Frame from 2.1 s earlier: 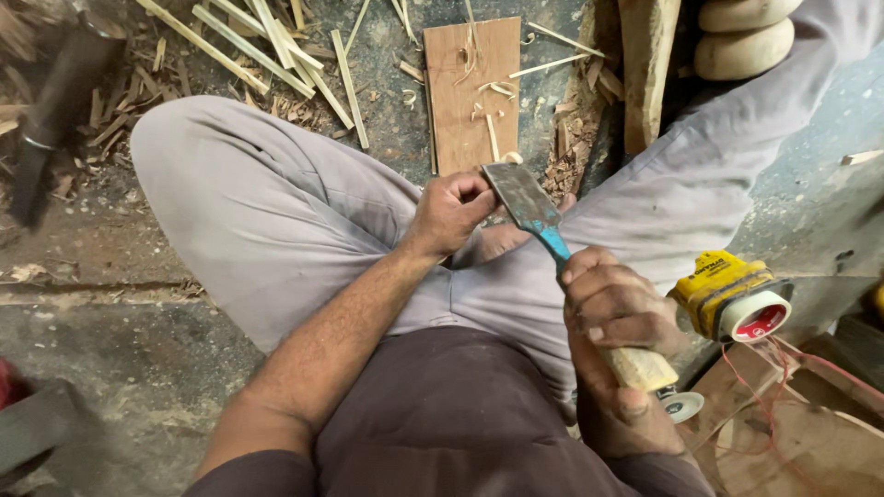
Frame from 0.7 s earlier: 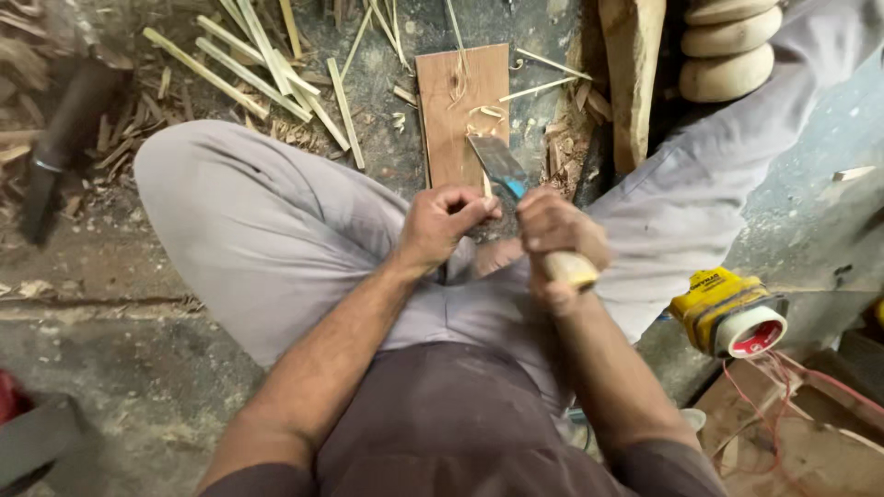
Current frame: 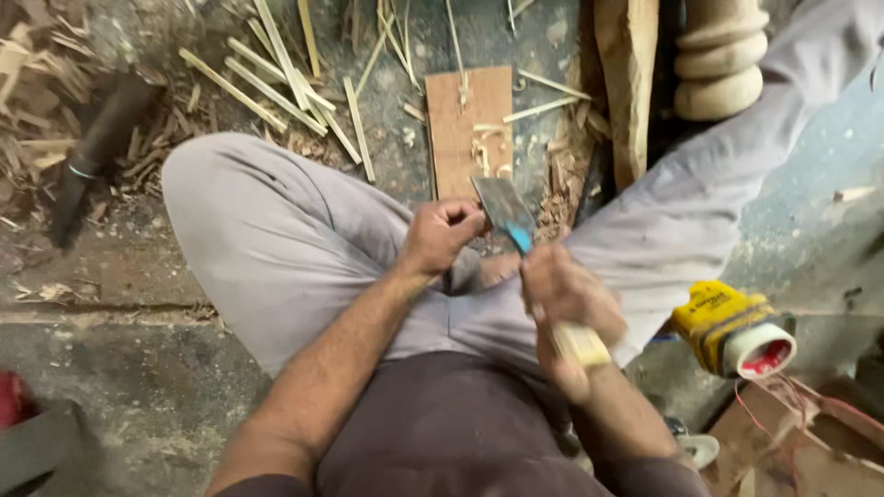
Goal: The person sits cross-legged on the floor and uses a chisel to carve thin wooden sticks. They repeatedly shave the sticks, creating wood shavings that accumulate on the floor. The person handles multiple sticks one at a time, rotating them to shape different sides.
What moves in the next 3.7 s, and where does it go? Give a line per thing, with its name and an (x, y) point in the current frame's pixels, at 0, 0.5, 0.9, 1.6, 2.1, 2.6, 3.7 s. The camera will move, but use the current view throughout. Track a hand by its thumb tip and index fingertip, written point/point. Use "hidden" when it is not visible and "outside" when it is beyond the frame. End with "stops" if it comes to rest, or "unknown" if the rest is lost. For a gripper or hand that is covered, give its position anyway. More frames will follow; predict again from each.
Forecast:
chisel with blue neck and wooden handle: (533, 260) (521, 213) (513, 216) (543, 261) (549, 260) (524, 210) (509, 157)
thin pale wooden stick: (486, 168) (495, 198) (494, 201) (492, 182) (492, 174) (487, 187) (398, 85)
left hand: (483, 215)/(481, 226) (489, 222)/(495, 234) (493, 223)/(495, 233) (499, 225)/(496, 230) (492, 221)/(493, 231) (493, 213)/(493, 223) (368, 57)/(363, 10)
right hand: (579, 342)/(558, 302) (556, 302)/(541, 260) (541, 295)/(531, 257) (579, 342)/(562, 293) (569, 321)/(544, 270) (550, 279)/(533, 242) (481, 146)/(494, 136)

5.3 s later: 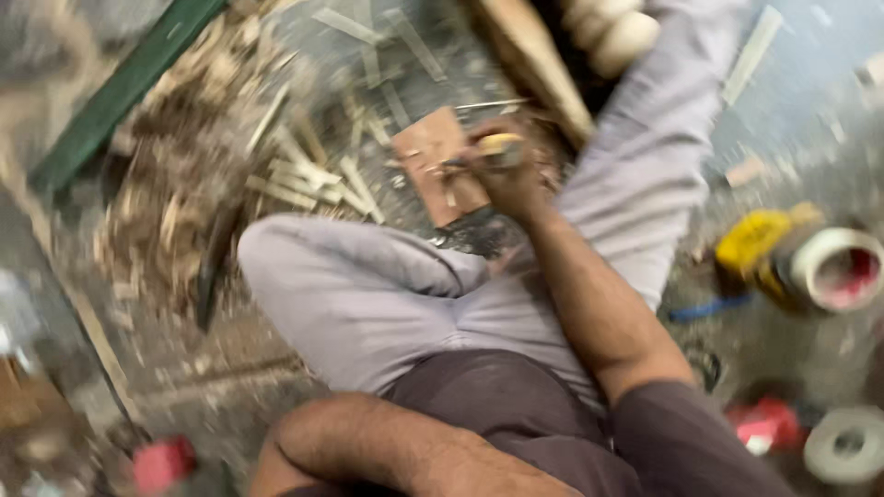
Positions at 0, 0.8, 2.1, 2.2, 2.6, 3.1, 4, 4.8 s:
chisel with blue neck and wooden handle: (481, 155) (497, 153) (569, 200) (571, 192) (551, 176) (529, 209) (463, 198) (492, 222)
thin pale wooden stick: hidden (333, 140) (455, 190) (448, 188) (456, 199) (470, 219) (485, 229) (486, 226)
right hand: (461, 157)/(472, 143) (507, 138)/(522, 124) (685, 211)/(645, 191) (672, 194)/(642, 179) (619, 172)/(605, 166) (616, 252)/(585, 230) (492, 224)/(484, 219) (503, 239)/(488, 218)

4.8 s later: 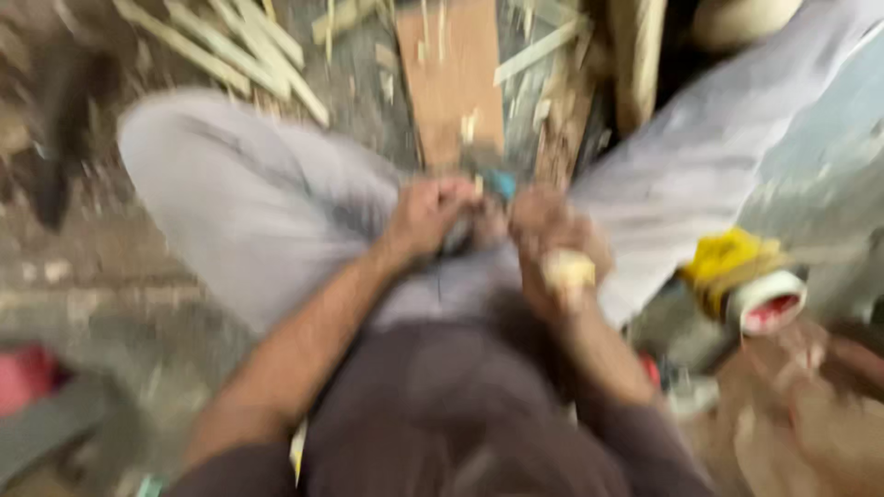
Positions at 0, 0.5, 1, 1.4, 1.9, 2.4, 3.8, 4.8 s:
chisel with blue neck and wooden handle: (522, 207) (512, 197) (499, 180) (554, 237) (541, 272) (536, 264) (526, 231) (492, 199)
thin pale wooden stick: (474, 163) (479, 164) (481, 157) (476, 149) (468, 150) (474, 150) (466, 140) (468, 165)
left hand: (468, 198)/(466, 203) (474, 208)/(466, 213) (476, 189)/(475, 194) (479, 194)/(486, 204) (473, 200)/(475, 208) (473, 202)/(474, 213) (467, 189)/(480, 201) (459, 204)/(470, 196)
right hand: (531, 234)/(517, 199) (536, 247)/(519, 212) (521, 228)/(508, 204) (616, 336)/(592, 293) (583, 349)/(568, 315) (545, 290)/(536, 254) (583, 334)/(552, 290) (514, 243)/(498, 202)

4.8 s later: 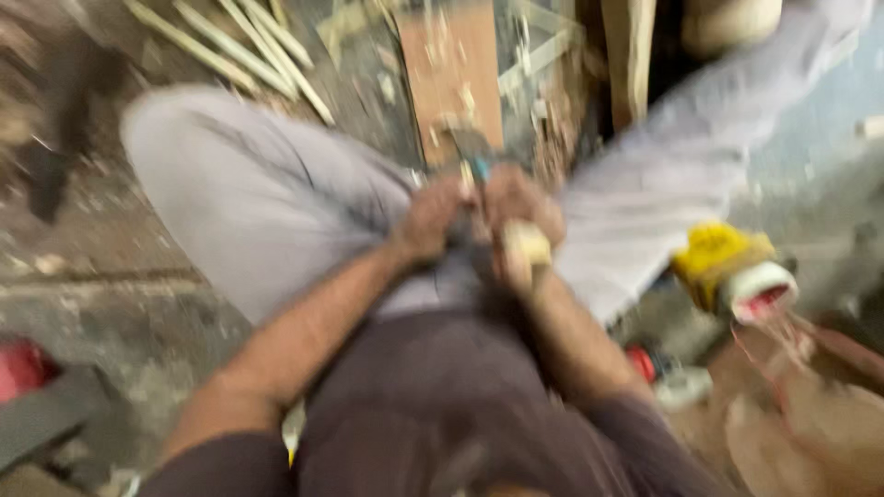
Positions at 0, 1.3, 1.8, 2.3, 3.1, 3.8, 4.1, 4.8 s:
chisel with blue neck and wooden handle: (493, 189) (560, 33) (558, 42) (558, 42) (575, 35) (650, 93) (676, 246) (591, 221)
thin pale wooden stick: (466, 166) (363, 57) outside (571, 46) (827, 135) stops
thin yellowish wooden stick: (356, 17) (356, 17) (356, 17) (356, 17) (394, 58) (437, 95) (477, 119) (488, 136)
left hand: (459, 200)/(469, 193) (329, 50)/(362, 42) (370, 25)/outside outside (402, 57)/(388, 22) (450, 101)/(459, 70) (483, 113)/(491, 85) (485, 132)/(497, 122)
right hand: (517, 227)/(501, 188) outside (690, 141)/(685, 127) (783, 39)/(817, 3) outside (692, 60)/(708, 31) (804, 328)/(771, 209) (712, 330)/(678, 199)

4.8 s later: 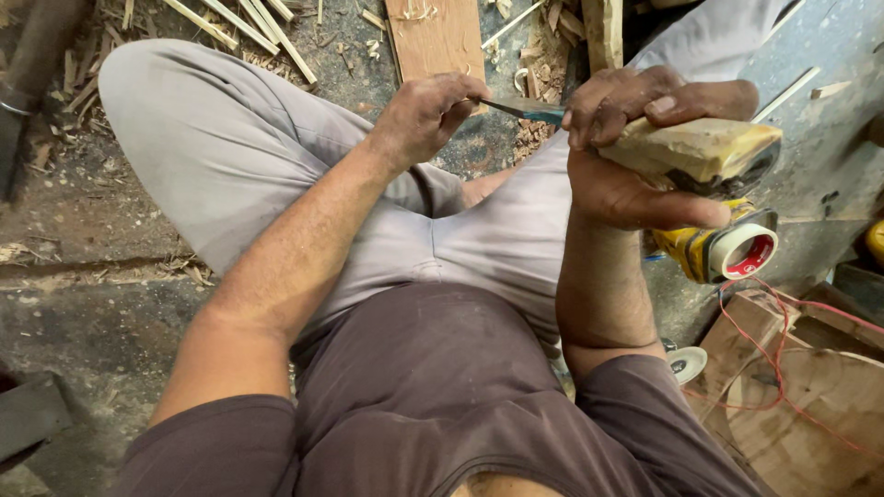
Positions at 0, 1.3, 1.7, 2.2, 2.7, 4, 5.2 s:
chisel with blue neck and wooden handle: (594, 127) (579, 147) (577, 145) (599, 183) (592, 169) (576, 81) (546, 76)
thin yellowish wooden stick: (477, 99) (464, 112) (460, 113) (453, 101) hidden hidden (462, 71)
left hand: (471, 104)/(484, 92) (484, 123)/(470, 108) (479, 120)/(469, 108) (473, 106)/(470, 93) (482, 96)/(476, 84) (455, 65)/(454, 52) (480, 129)/(481, 143)
right hand: (720, 228)/(674, 108) (684, 261)/(650, 144) (664, 266)/(630, 152) (635, 276)/(579, 185) (613, 268)/(594, 175) (603, 129)/(579, 123) (597, 143)/(587, 133)

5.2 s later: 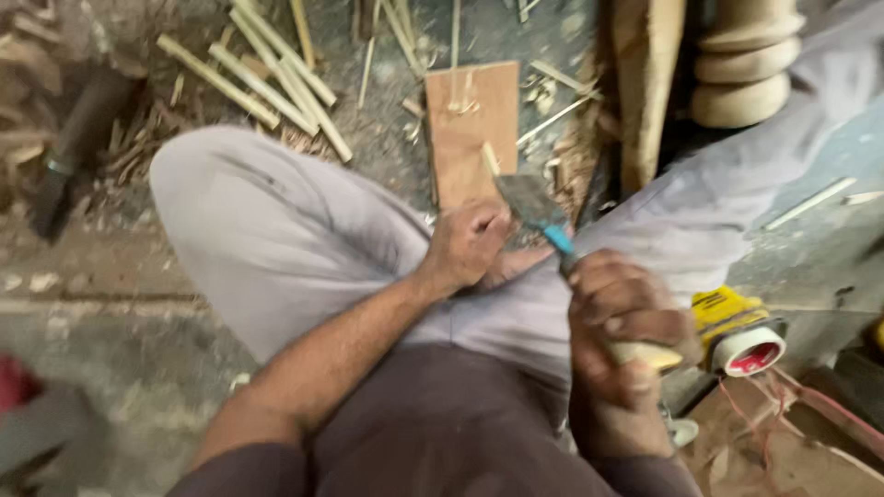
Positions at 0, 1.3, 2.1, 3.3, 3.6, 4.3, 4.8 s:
chisel with blue neck and wooden handle: (575, 262) (519, 209) (620, 240) (627, 280) (628, 283) (600, 279) (561, 327)
thin yellowish wooden stick: (492, 166) hidden (499, 127) (445, 129) (457, 124) (480, 186) (490, 187)
left hand: (502, 220)/(502, 229) (502, 224)/(502, 231) (485, 188)/(477, 125) (441, 132)/(409, 78) (421, 122)/(412, 89) (456, 209)/(462, 193) (481, 232)/(485, 235)
right hand: (616, 366)/(607, 324) (571, 271)/(544, 252) (705, 280)/(679, 257) (724, 342)/(694, 309) (721, 354)/(695, 315) (657, 385)/(642, 345) (620, 445)/(598, 398)

